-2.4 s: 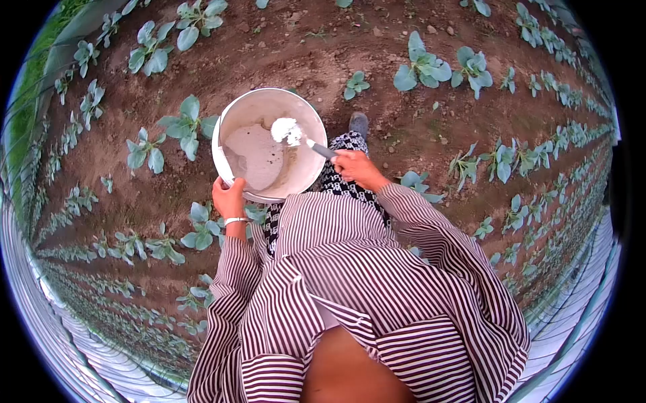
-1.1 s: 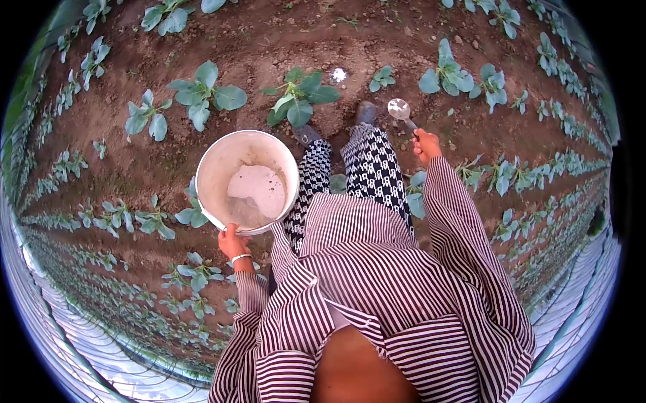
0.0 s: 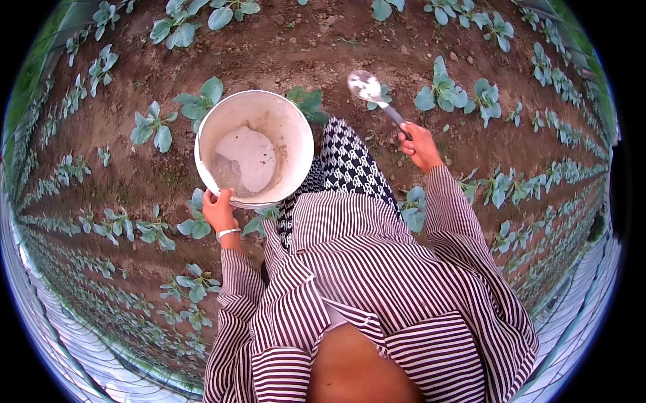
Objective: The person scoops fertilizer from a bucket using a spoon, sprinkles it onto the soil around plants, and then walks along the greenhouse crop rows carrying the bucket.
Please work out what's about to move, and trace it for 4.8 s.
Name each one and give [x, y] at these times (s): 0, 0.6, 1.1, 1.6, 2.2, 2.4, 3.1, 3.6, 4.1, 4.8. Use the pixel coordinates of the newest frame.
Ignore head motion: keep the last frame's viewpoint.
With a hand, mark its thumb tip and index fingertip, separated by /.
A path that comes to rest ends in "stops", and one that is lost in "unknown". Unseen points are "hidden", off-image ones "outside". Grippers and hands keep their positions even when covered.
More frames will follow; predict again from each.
white plastic bucket: [253, 148] [290, 132] [195, 147] [172, 164] [152, 195] [149, 192] [140, 184] [130, 168] [125, 153] [94, 172]
metal spoon with gray handle: [380, 101] [297, 130] [229, 141] [204, 161] [251, 133] [253, 146] [242, 146] [180, 115] [169, 141] [112, 164]
left hand: [225, 189]/[217, 185] [256, 177]/[232, 161] [180, 176]/[165, 159] [149, 189]/[142, 185] [135, 224]/[136, 224] [134, 221]/[136, 221] [126, 212]/[126, 210] [119, 199]/[119, 198] [112, 185]/[104, 174] [87, 188]/[83, 177]
right hand: [405, 125]/[403, 128] [305, 135]/[309, 142] [248, 153]/[248, 156] [222, 182]/[223, 180] [255, 143]/[258, 146] [261, 155]/[262, 160] [253, 158]/[253, 162] [194, 133]/[196, 133] [173, 145]/[174, 151] [120, 180]/[122, 182]

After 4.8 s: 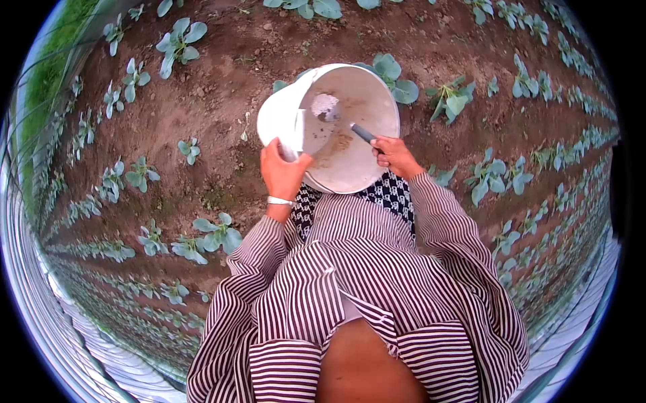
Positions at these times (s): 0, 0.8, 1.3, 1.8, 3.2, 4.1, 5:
white plastic bucket: [330, 126] [249, 172] [237, 170] [251, 150] [212, 164] [165, 214] [152, 200]
metal spoon with gray handle: [345, 122] [362, 126] [390, 153] [389, 137] [241, 145] [217, 156] [235, 158]
left hand: [304, 157]/[275, 141] [222, 207]/[216, 205] [217, 205]/[214, 204] [225, 184]/[215, 181] [192, 192]/[179, 175] [153, 240]/[153, 239] [143, 228]/[145, 227]
right hand: [374, 143]/[373, 146] [366, 133]/[366, 137] [400, 165]/[401, 168] [402, 150]/[400, 154] [256, 156]/[258, 161] [228, 168]/[228, 171] [246, 177]/[247, 178]

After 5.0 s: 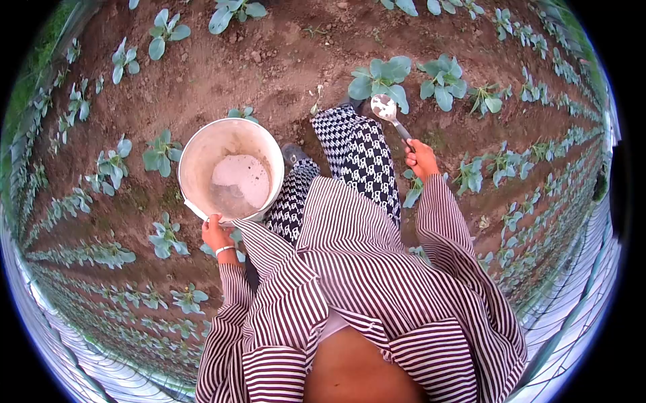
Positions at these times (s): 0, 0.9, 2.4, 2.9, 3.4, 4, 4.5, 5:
white plastic bucket: [231, 172] [268, 123] [200, 177] [191, 191] [187, 195] [174, 196] [175, 198] [160, 193]
metal spoon with gray handle: [394, 121] [328, 119] [235, 179] [267, 151] [289, 127] [281, 120] [278, 124] [244, 116]
left hand: [216, 215]/[212, 215] [236, 163]/[220, 158] [176, 210]/[164, 205] [172, 225]/[170, 223] [168, 232]/[165, 229] [159, 233]/[158, 231] [159, 229]/[154, 225] [150, 233]/[149, 229]
right hand: [410, 141]/[407, 143] [360, 138]/[354, 139] [261, 197]/[258, 196] [288, 173]/[287, 169] [303, 143]/[302, 146] [300, 144]/[298, 144] [296, 148]/[293, 146] [265, 135]/[267, 136]

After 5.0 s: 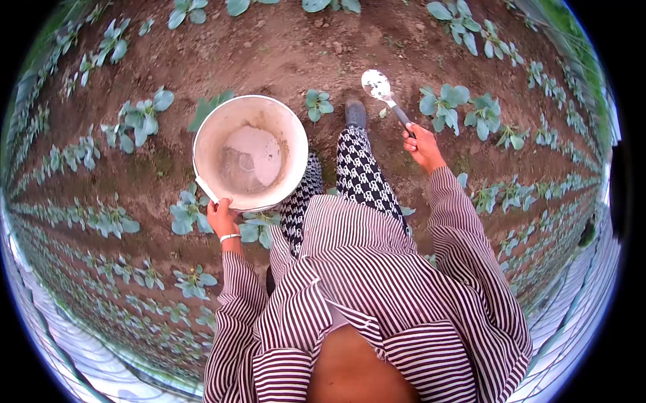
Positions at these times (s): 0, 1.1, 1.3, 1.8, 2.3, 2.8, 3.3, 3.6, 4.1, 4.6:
white plastic bucket: [250, 153] [186, 204] [158, 190] [140, 185] [161, 178] [173, 176] [161, 183] [157, 187] [151, 183] [148, 155]
metal spoon with gray handle: [390, 102] [273, 99] [202, 139] [178, 166] [189, 171] [211, 177] [258, 130] [268, 142] [261, 150] [192, 106]
left hand: [227, 199]/[220, 195] [179, 243]/[179, 244] [152, 228]/[150, 229] [131, 222]/[119, 212] [148, 207]/[136, 198] [153, 201]/[143, 194] [139, 214]/[133, 208] [139, 216]/[133, 211] [134, 213]/[130, 210] [129, 187]/[124, 183]
right hand: [409, 125]/[407, 127] [301, 108]/[302, 113] [229, 146]/[232, 150] [181, 170]/[188, 175] [202, 181]/[208, 185] [231, 194]/[230, 196] [265, 142]/[267, 147] [276, 156]/[276, 160] [269, 161]/[270, 165] [209, 126]/[209, 129]

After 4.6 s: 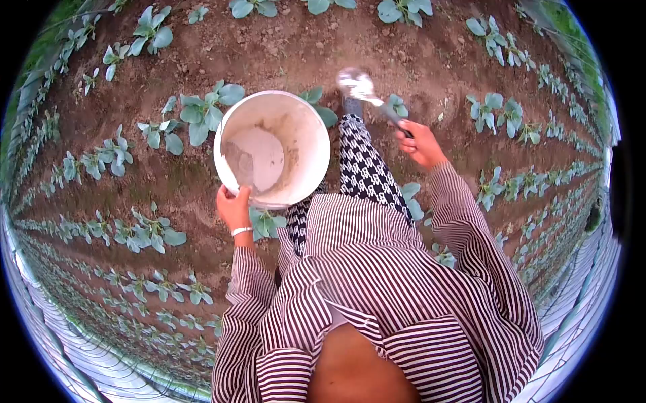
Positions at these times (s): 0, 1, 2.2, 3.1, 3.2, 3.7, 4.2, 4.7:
white plastic bucket: [272, 149] [227, 135] [144, 201] [143, 167] [142, 158] [116, 134] [84, 173] [101, 173]
metal spoon with gray handle: [374, 100] [253, 131] [256, 148] [239, 112] [220, 96] [154, 132] [108, 162] [106, 174]
left hand: [243, 188]/[229, 184] [197, 166]/[183, 150] [129, 230]/[129, 230] [121, 195]/[119, 193] [117, 187]/[115, 185] [102, 169]/[95, 159] [78, 191]/[73, 179] [87, 194]/[85, 189]
right hand: [402, 124]/[396, 126] [272, 145]/[273, 150] [263, 157]/[263, 161] [252, 126]/[250, 130] [235, 112]/[234, 117] [159, 138]/[161, 143] [115, 174]/[116, 177] [113, 191]/[115, 190]

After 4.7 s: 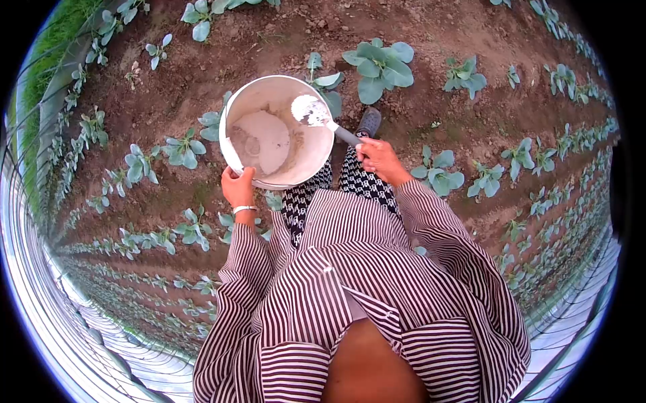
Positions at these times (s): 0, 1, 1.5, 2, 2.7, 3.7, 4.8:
white plastic bucket: [277, 132] [242, 174] [227, 157] [244, 143] [252, 153] [182, 188] [161, 186]
metal spoon with gray handle: [330, 124] [405, 129] [400, 133] [345, 101] [271, 138] [235, 165] [278, 159]
left hand: [248, 170]/[233, 165] [222, 214]/[219, 212] [207, 196]/[203, 194] [215, 182]/[206, 177] [228, 204]/[207, 192] [167, 217]/[164, 214] [148, 213]/[148, 213]
right hand: [359, 147]/[354, 146] [415, 141]/[415, 146] [412, 149]/[411, 152] [376, 130]/[373, 130] [280, 144]/[285, 148] [252, 183]/[252, 183] [287, 176]/[287, 178]

